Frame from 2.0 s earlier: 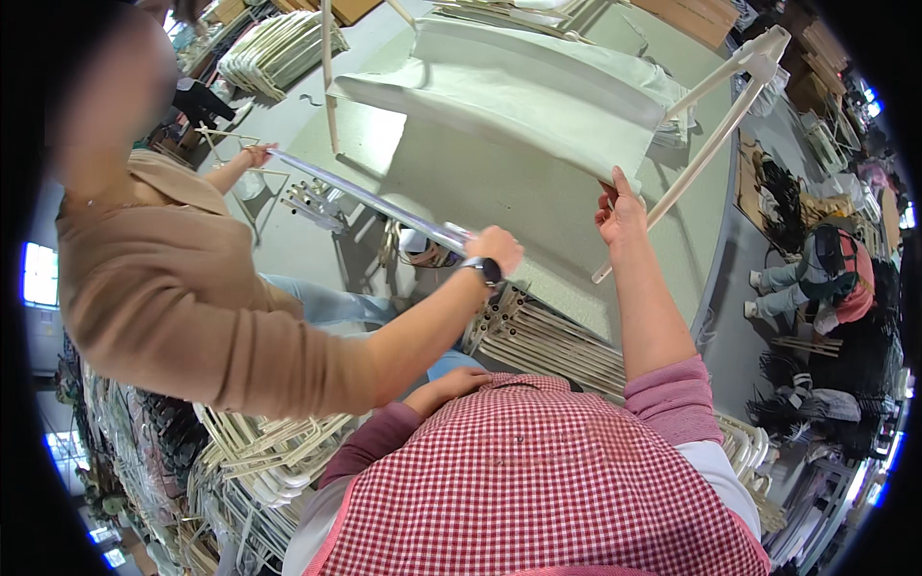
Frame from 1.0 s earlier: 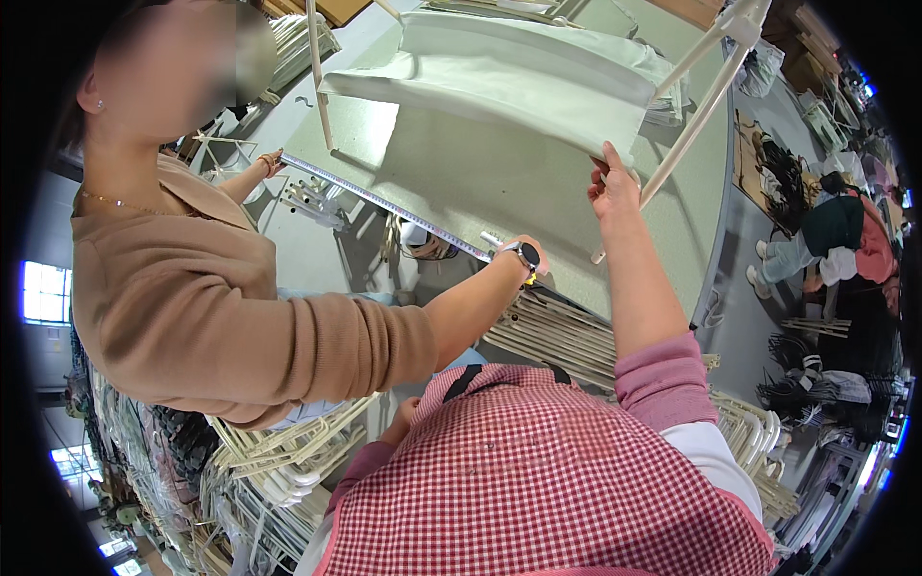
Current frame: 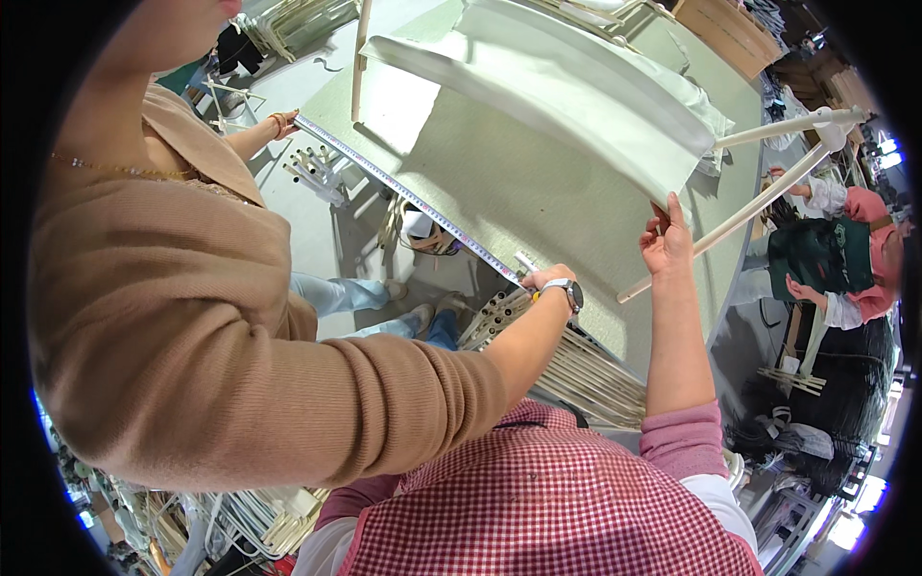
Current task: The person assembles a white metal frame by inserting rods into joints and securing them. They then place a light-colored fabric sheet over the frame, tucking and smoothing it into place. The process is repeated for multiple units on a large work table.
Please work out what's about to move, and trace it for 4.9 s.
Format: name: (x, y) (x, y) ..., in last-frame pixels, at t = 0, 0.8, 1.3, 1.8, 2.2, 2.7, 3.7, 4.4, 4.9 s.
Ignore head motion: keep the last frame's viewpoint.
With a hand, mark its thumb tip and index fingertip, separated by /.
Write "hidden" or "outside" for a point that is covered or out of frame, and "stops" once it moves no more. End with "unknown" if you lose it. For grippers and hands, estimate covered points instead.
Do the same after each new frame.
white folding frame with fitted fabric: (559, 94) (564, 89) (564, 87) (577, 84) (572, 80) (564, 83) (561, 107) (593, 105) (485, 228)
left hand: (552, 305)/(551, 296) (548, 314)/(543, 301) (481, 373)/(473, 362) (422, 403)/(411, 398) (437, 358)/(435, 357) (423, 51)/(415, 66) (371, 58)/(378, 59) outside outside
right hand: (672, 192)/(664, 203) (668, 193)/(660, 203) (665, 193)/(658, 202) (658, 186)/(653, 196) (656, 179)/(648, 193) (661, 202)/(662, 214) (673, 225)/(668, 232) (703, 256)/(684, 261) (756, 327)/(718, 310)

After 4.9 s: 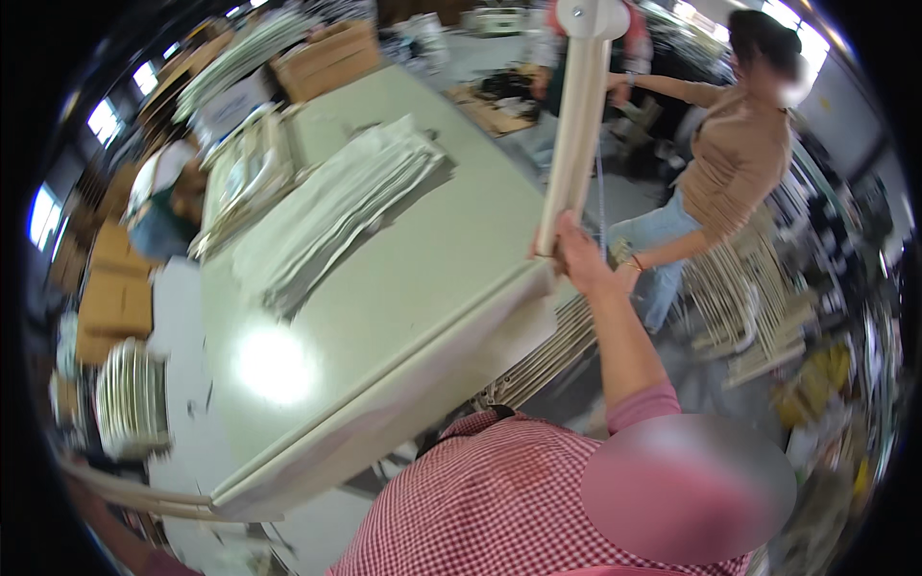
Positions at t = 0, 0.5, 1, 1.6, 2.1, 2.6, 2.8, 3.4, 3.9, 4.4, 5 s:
white folding frame with fitted fabric: (411, 389) (487, 541) (358, 518) (204, 438) (268, 397) hidden hidden hidden hidden hidden hidden
white tubular folding frame: hidden hidden hidden hidden hidden hidden hidden (567, 351) (603, 353) (632, 381) (433, 504)
left hand: (76, 432)/(81, 417) outside outside/(388, 574) (219, 491)/(213, 489) (263, 424)/(267, 428) (257, 448)/(259, 447) (250, 478)/(254, 481) (353, 516)/(355, 518) (484, 409)/(496, 435) outside (290, 471)/(286, 467)
right hand: (559, 208)/(536, 232) (484, 352)/(506, 344) (285, 428)/(306, 415) (258, 397)/(253, 367) (249, 396)/(241, 367) (348, 393)/(354, 374) (531, 417)/(534, 416) (529, 381)/(522, 386) (569, 420)/(568, 428) (617, 485)/(621, 492) (536, 498)/(542, 493)

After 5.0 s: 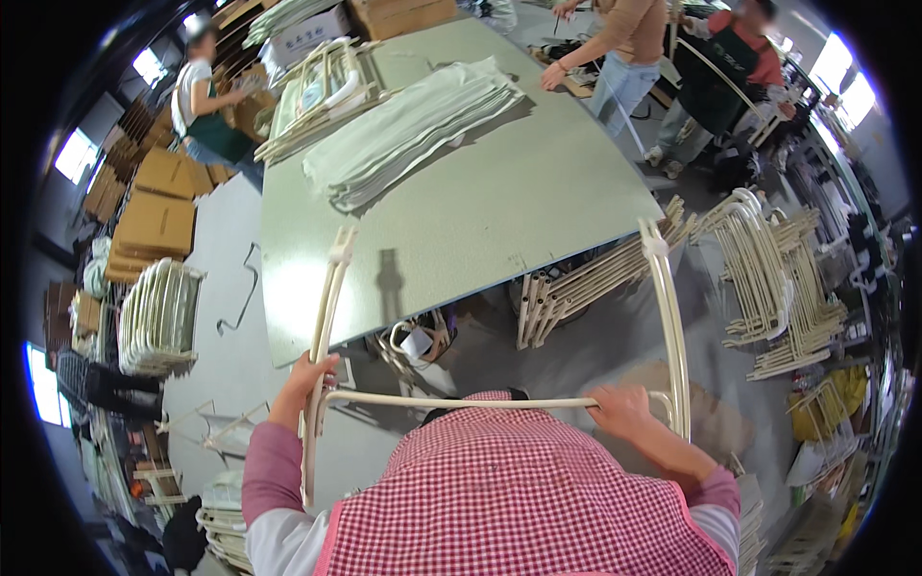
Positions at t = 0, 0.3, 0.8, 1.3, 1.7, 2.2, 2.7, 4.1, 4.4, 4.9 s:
white tubular folding frame: (483, 403) (477, 412) (474, 449) (445, 494) (435, 493) (440, 490) (458, 480) (446, 443) (433, 468) (445, 499)
left hand: (333, 359)/(326, 359) (325, 446)/(317, 440) (346, 476)/(319, 459) (334, 494)/(312, 476) (325, 481)/(306, 463) (300, 401)/(290, 398) (289, 381)/(274, 364) (271, 453)/(268, 456) (272, 514)/(275, 515) (227, 450)/(225, 452)
right hand: (589, 406)/(595, 401) (566, 370)/(566, 350) (587, 314)/(592, 297) (580, 383)/(587, 367) (579, 388)/(587, 371) (580, 386)/(587, 364) (567, 378)/(578, 363) (699, 373)/(668, 379) (727, 402)/(714, 409) (728, 375)/(706, 375)

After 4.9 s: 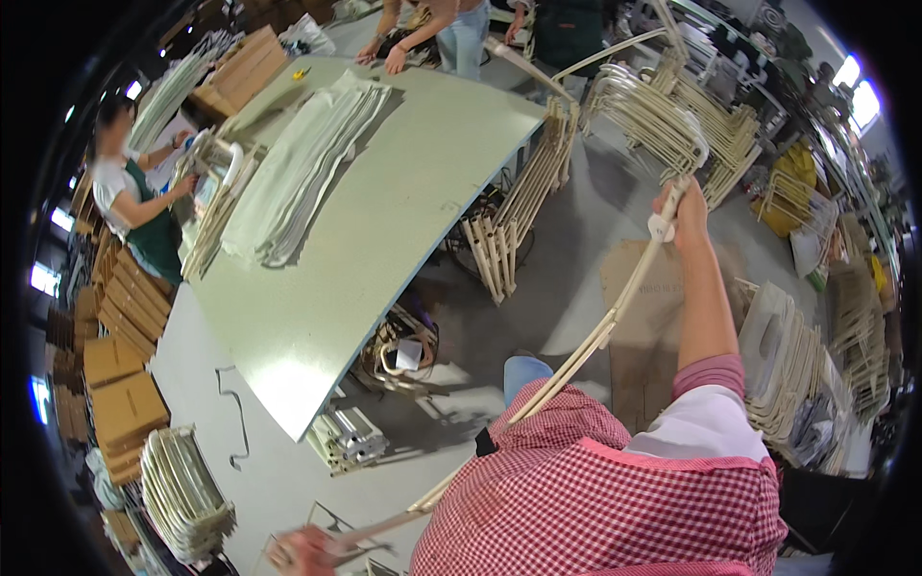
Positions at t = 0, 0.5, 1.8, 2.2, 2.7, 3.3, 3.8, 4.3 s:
white tubular folding frame: (530, 408) (549, 431) (542, 428) (538, 432) (539, 439) (541, 440) (551, 396) (342, 212)
left hand: (292, 531)/(292, 536) (320, 468)/(306, 474) (312, 443)/(308, 456) (310, 444)/(307, 454) (310, 443)/(307, 455) (311, 443)/(307, 455) (275, 468)/(261, 477) unknown
right hand: (678, 168)/(661, 179) (525, 256)/(528, 232) (514, 260)/(515, 237) (513, 262)/(515, 240) (513, 259)/(514, 236) (514, 258)/(515, 236) (496, 231)/(496, 203) outside

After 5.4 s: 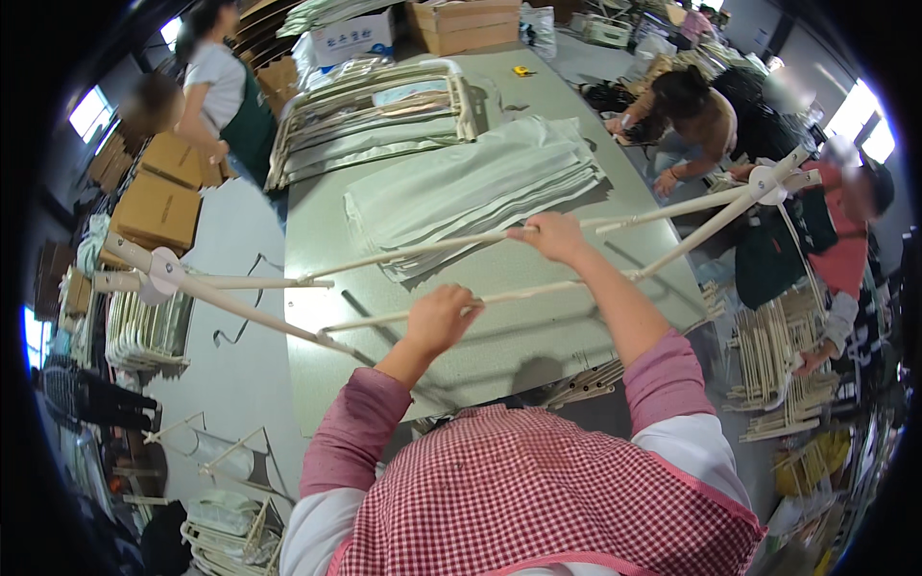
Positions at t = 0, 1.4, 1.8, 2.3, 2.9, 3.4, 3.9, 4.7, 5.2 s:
white tubular folding frame: (468, 274) (441, 284) (452, 279) stops
pale green fabric sheet: (468, 180) (411, 138) (405, 57) (448, 195) (475, 275) (467, 304) (454, 298) (458, 291) (455, 289)
left hand: (475, 314)/(466, 309) (446, 305)/(437, 301) (415, 283)/(390, 259) (414, 237)/(412, 214) (363, 403)/(365, 395) (381, 422)/(389, 417) (399, 409)/(402, 403) (362, 265)/(355, 245) (355, 261)/(349, 242)
right hand: (507, 237)/(531, 240) (443, 74)/(445, 73) outside (467, 204)/(460, 203) (611, 328)/(595, 317) (522, 278)/(520, 257) (467, 238)/(469, 215) (428, 224)/(441, 223) (418, 246)/(429, 226)

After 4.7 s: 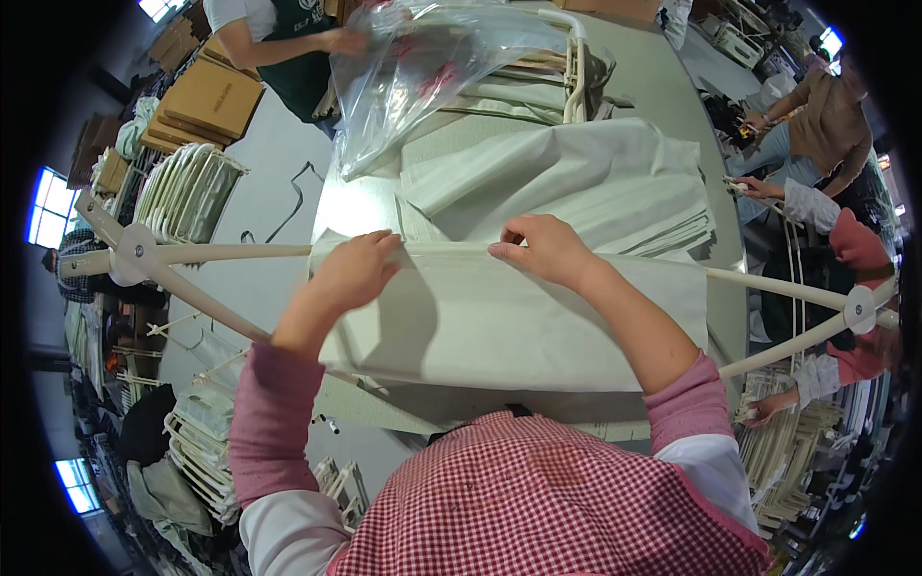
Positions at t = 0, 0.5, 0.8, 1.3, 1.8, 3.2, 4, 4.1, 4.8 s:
white tubular folding frame: (504, 302) (504, 302) (500, 298) (490, 298) (485, 302) (495, 299) (536, 296) (541, 302) (525, 300)
pale green fabric sheet: (504, 317) (496, 316) (497, 313) (488, 315) (474, 321) (470, 316) (535, 304) (535, 307) (526, 314)
left hand: (398, 272)/(396, 238) (389, 269)/(387, 242) (392, 266)/(389, 246) (357, 230)/(353, 225) (340, 225)/(336, 236) (320, 267)/(325, 262) (313, 257)/(327, 260) (330, 252)/(348, 251) (434, 224)/(420, 233)
right hand: (495, 251)/(512, 246) (474, 274)/(496, 246) (478, 271)/(509, 251) (403, 272)/(417, 241) (377, 277)/(409, 252) (327, 270)/(348, 258) (377, 259)/(414, 249) (376, 257)/(413, 250) (459, 249)/(480, 229)

